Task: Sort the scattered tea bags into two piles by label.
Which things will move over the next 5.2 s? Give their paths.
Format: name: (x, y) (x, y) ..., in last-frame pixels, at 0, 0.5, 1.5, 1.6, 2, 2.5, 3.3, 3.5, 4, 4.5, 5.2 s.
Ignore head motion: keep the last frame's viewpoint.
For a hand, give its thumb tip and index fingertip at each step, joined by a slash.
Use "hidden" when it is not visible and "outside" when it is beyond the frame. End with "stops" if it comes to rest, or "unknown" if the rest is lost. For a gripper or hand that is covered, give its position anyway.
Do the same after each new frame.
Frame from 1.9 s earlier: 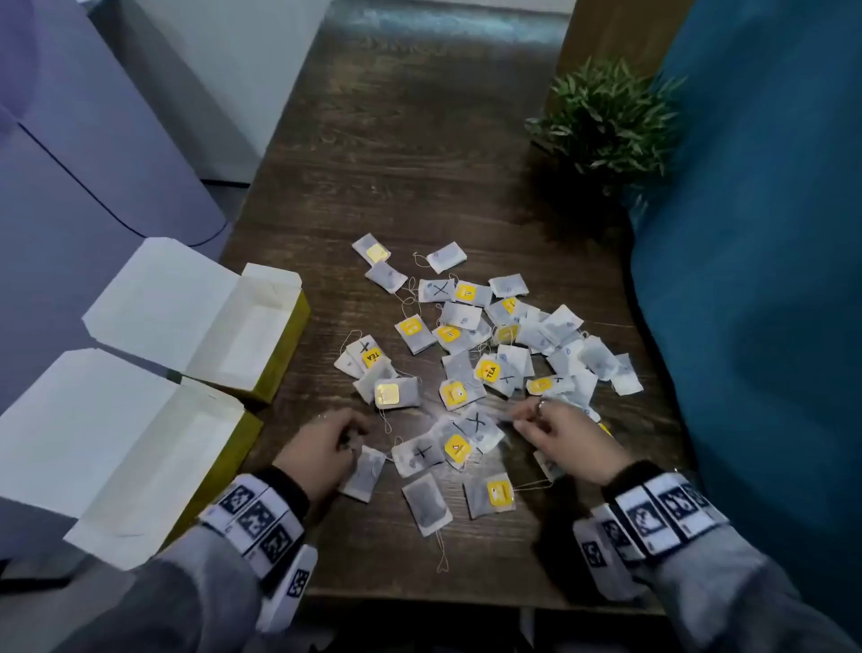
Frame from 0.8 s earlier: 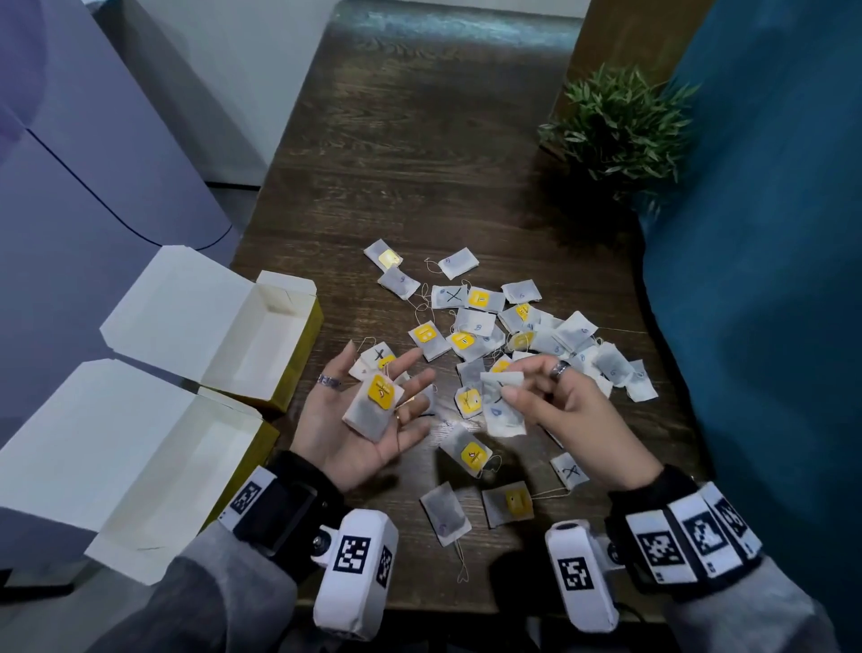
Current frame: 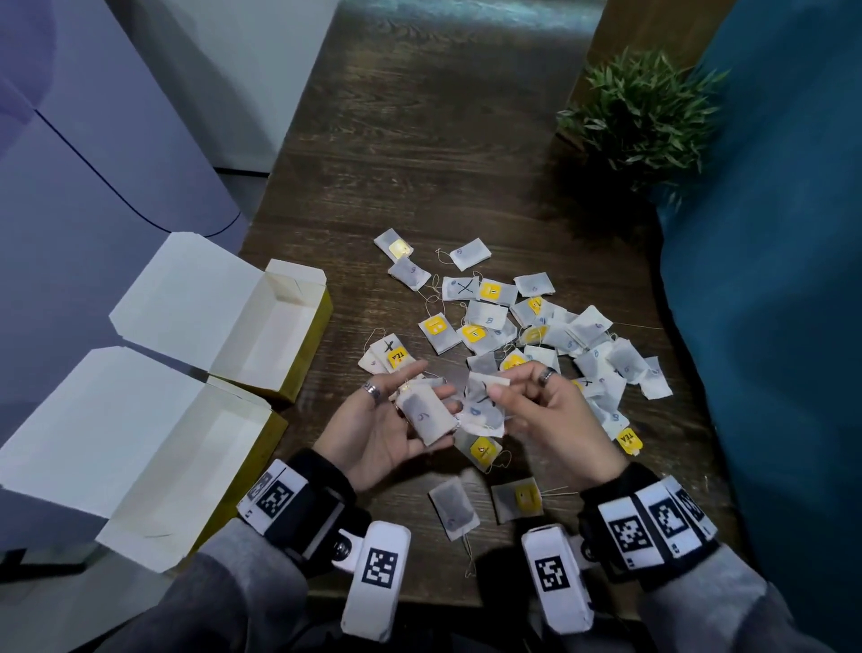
tea bag with yellow tag and X mark: hidden hidden (381, 405) (381, 405) (381, 405) (381, 405) (381, 405) (381, 405) (381, 405) (382, 412) (439, 344)
white tea bag marked X: (482, 401) (473, 411) (518, 379) (540, 372) (572, 359) (539, 353) (551, 380) (549, 377) (474, 424) hidden hidden
grey-white tea bag with string: (454, 506) (454, 506) (465, 448) (462, 427) (451, 389) (465, 365) (486, 356) (483, 387) (448, 399) (469, 410) (491, 421)
left hand: (411, 372)/(437, 365) (419, 413)/(437, 383) (457, 447)/(447, 433) (456, 431)/(447, 413) (435, 402)/(451, 387) (458, 371)/(452, 353) (463, 367)/(478, 353) (478, 368)/(468, 360) (466, 370)/(470, 371) (407, 435)/(361, 400) (514, 440)/(495, 428)
right hand: (491, 389)/(497, 384) (478, 386)/(486, 388) (548, 377)/(542, 381) (567, 366)/(569, 376) (593, 368)/(585, 368) (556, 362)/(556, 359) (542, 343)/(539, 348) (541, 338)/(533, 345) (450, 390)/(454, 392) (512, 541)/(495, 519) (597, 501)/(592, 488)

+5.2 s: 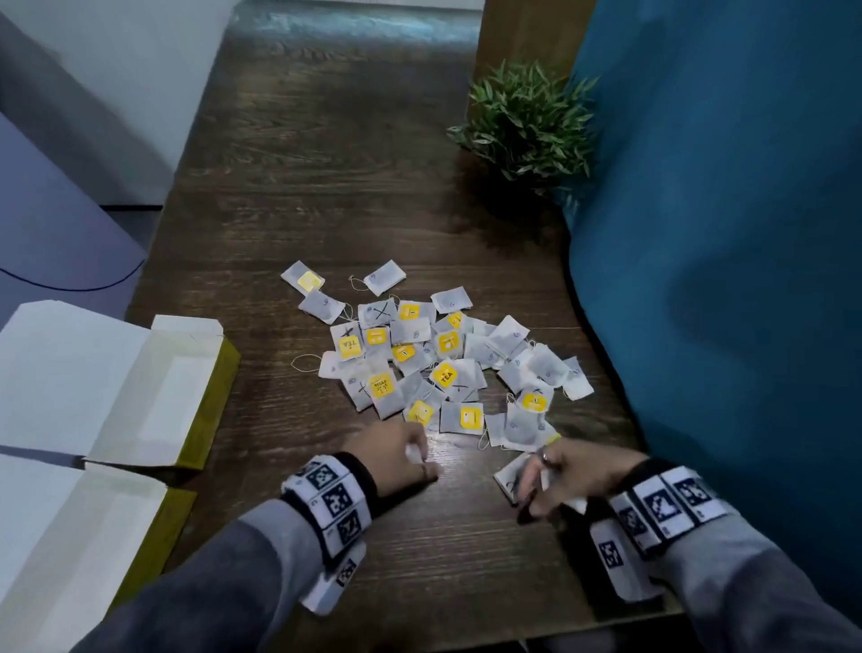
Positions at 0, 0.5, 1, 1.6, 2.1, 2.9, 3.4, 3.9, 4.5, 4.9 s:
grey-white tea bag with string: (415, 454) (429, 374) (405, 444) (312, 479) hidden hidden hidden hidden hidden hidden
white tea bag marked X: (516, 478) (526, 388) (547, 451) hidden hidden hidden hidden hidden hidden hidden
left hand: (443, 468)/(423, 458) (447, 378)/(446, 370) (397, 436)/(428, 407) (289, 472)/(310, 432) (395, 389)/(410, 394) (386, 376)/(405, 368) (371, 382)/(389, 382) (384, 408)/(379, 387) (392, 409)/(378, 390) (394, 420)/(380, 400)
right hand: (528, 518)/(522, 504) (521, 346)/(504, 365) (547, 465)/(523, 437) (486, 418)/(490, 387) (486, 393)/(483, 393) (430, 405)/(425, 400) (510, 356)/(516, 357) (541, 346)/(535, 355) (507, 369)/(511, 373) (499, 372)/(513, 360)

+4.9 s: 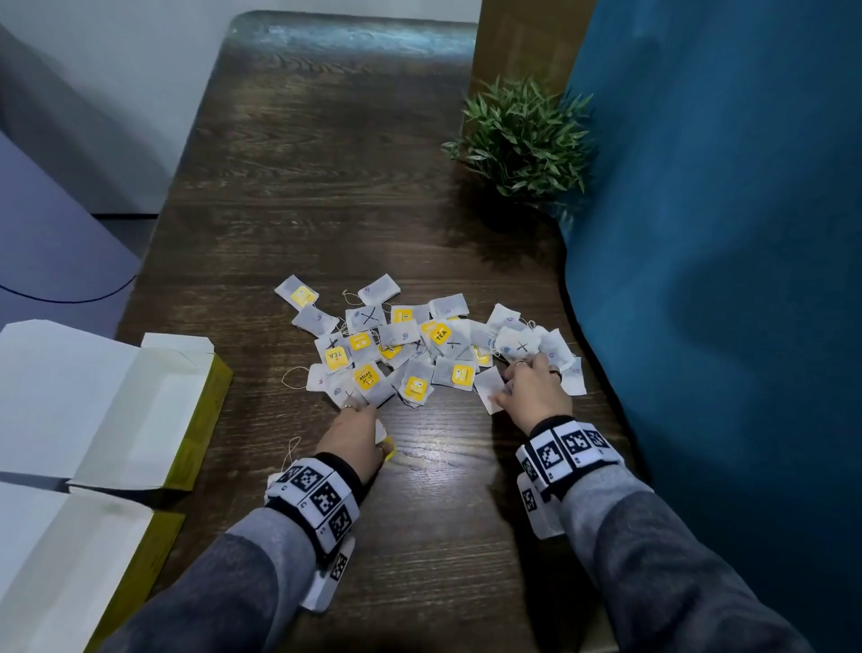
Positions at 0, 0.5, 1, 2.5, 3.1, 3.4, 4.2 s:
left hand: (388, 439)/(373, 417) (335, 357)/(392, 369) (400, 390)/(394, 398) (357, 350)/(393, 350) (357, 396)/(379, 398) (323, 409)/(341, 416) (256, 410)/(274, 409)
right hand: (495, 389)/(508, 377) (503, 365)/(511, 361) (437, 368)/(404, 372) (354, 417)/(357, 387) (413, 414)/(407, 395) (446, 385)/(433, 397) (415, 465)/(421, 448)

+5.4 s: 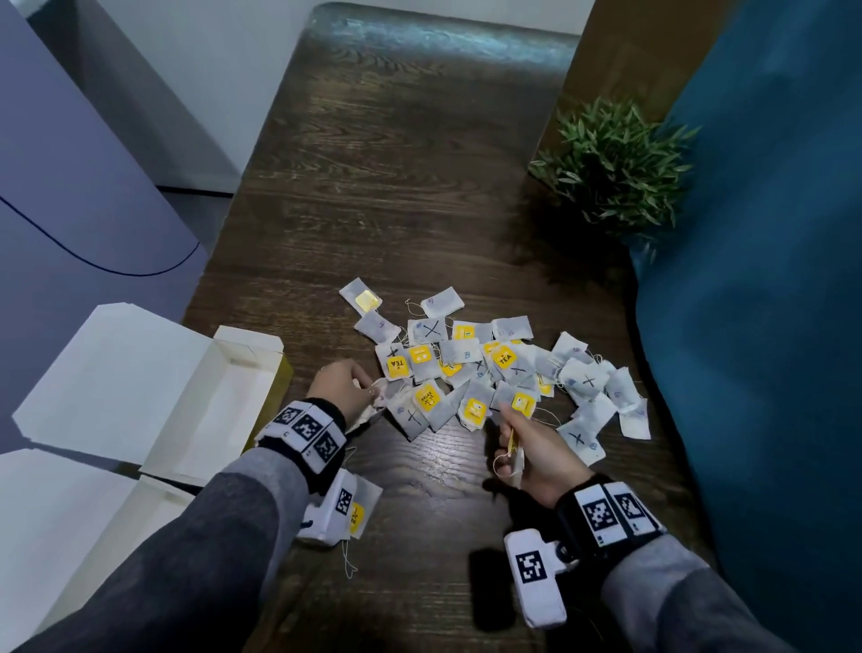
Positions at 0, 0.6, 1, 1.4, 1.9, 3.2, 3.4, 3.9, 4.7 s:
tea bag with X and yellow TEA tag: (395, 361) (395, 361) (395, 361) (395, 361) (395, 361) (380, 331) (350, 339) (360, 373) hidden
left hand: (374, 385)/(368, 388) (341, 386)/(371, 394) (318, 482)/(342, 464) (324, 485)/(337, 460) (313, 434)/(322, 424) (366, 328)/(380, 311) (356, 306)/(386, 311) (379, 342)/(400, 322) (431, 366)/(434, 362)
right hand: (497, 402)/(507, 428) (558, 456)/(553, 430) (604, 506)/(601, 500) (507, 376)/(499, 375) (431, 339)/(429, 332) (465, 345)/(463, 337) (475, 343)/(477, 351) (474, 344)/(480, 350) (526, 376)/(504, 370)

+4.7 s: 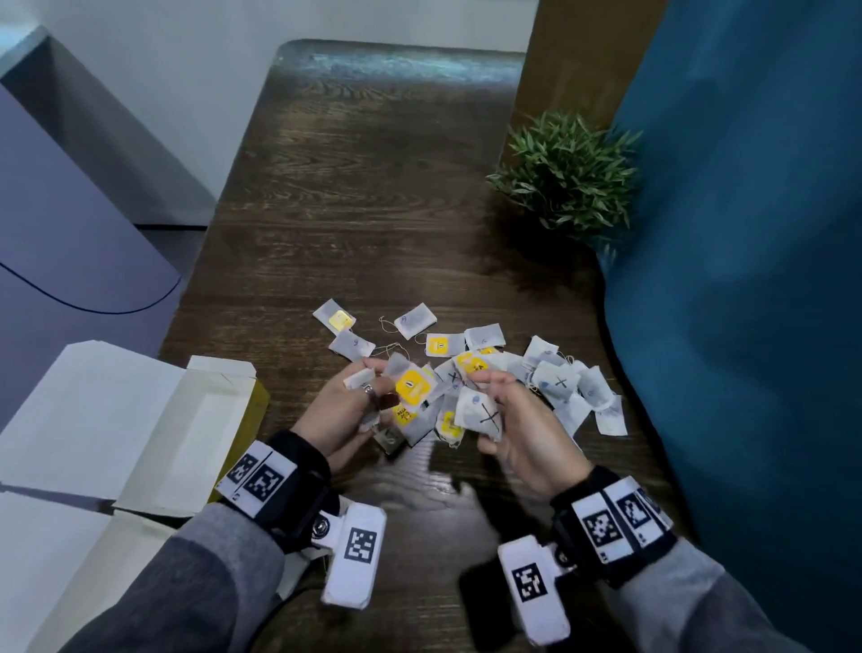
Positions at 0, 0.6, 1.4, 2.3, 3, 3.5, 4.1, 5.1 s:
white tea bag with looped string: (415, 320) (415, 320) (415, 320) (415, 320) (421, 319) (473, 304) (490, 282) (312, 484)
left hand: (398, 379)/(399, 375) (410, 402)/(401, 395) (388, 365)/(443, 383) (354, 341)/(378, 324) (416, 308)/(421, 312) (476, 298)/(487, 280) (492, 285)/(485, 277) (300, 494)/(304, 463)
right hand: (490, 381)/(468, 377) (493, 394)/(472, 380) (424, 398)/(421, 381) (463, 401)/(472, 391) (527, 364)/(528, 361) (540, 386)/(543, 382) (604, 394)/(605, 383) (573, 521)/(573, 504)

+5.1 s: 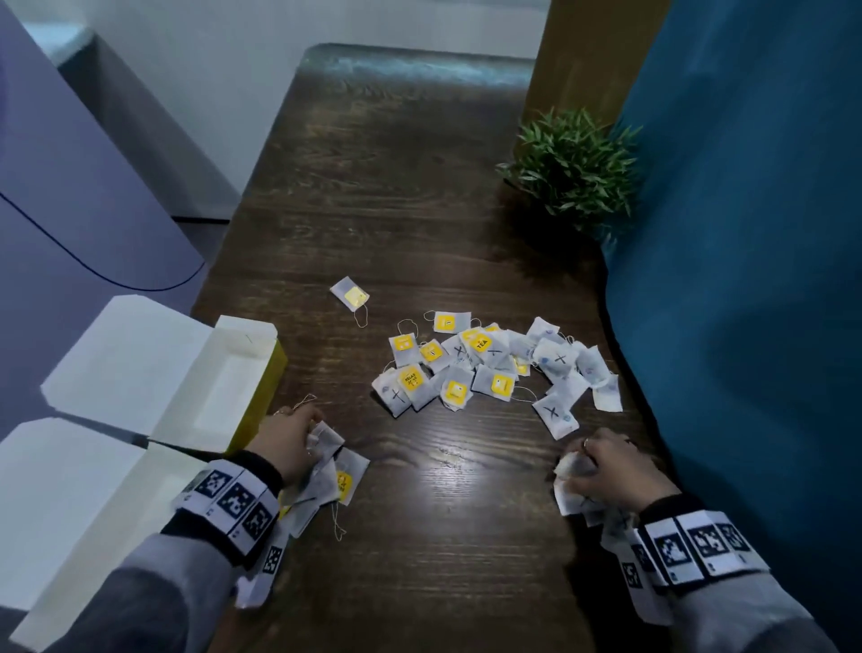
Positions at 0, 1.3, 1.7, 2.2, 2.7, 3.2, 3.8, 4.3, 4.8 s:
tea bag with yellow tag and X mark: (415, 384) (356, 377) (382, 388) (401, 402) (438, 417) (433, 418) (377, 414) (387, 412) (398, 394)
left hand: (313, 446)/(317, 421) (368, 339)/(399, 336) (376, 347)/(425, 347) (416, 358)/(441, 359) (420, 350)/(450, 366) (428, 358)/(445, 352) (386, 392)/(390, 362) (393, 392)/(389, 375) (409, 376)/(404, 355)
right hand: (566, 484)/(568, 471) (494, 374)/(486, 363) (502, 363)/(494, 355) (477, 338)/(466, 335) (468, 356)/(464, 357) (443, 365)/(446, 359) (476, 343)/(484, 327) (492, 337)/(493, 339) (489, 344)/(476, 340)

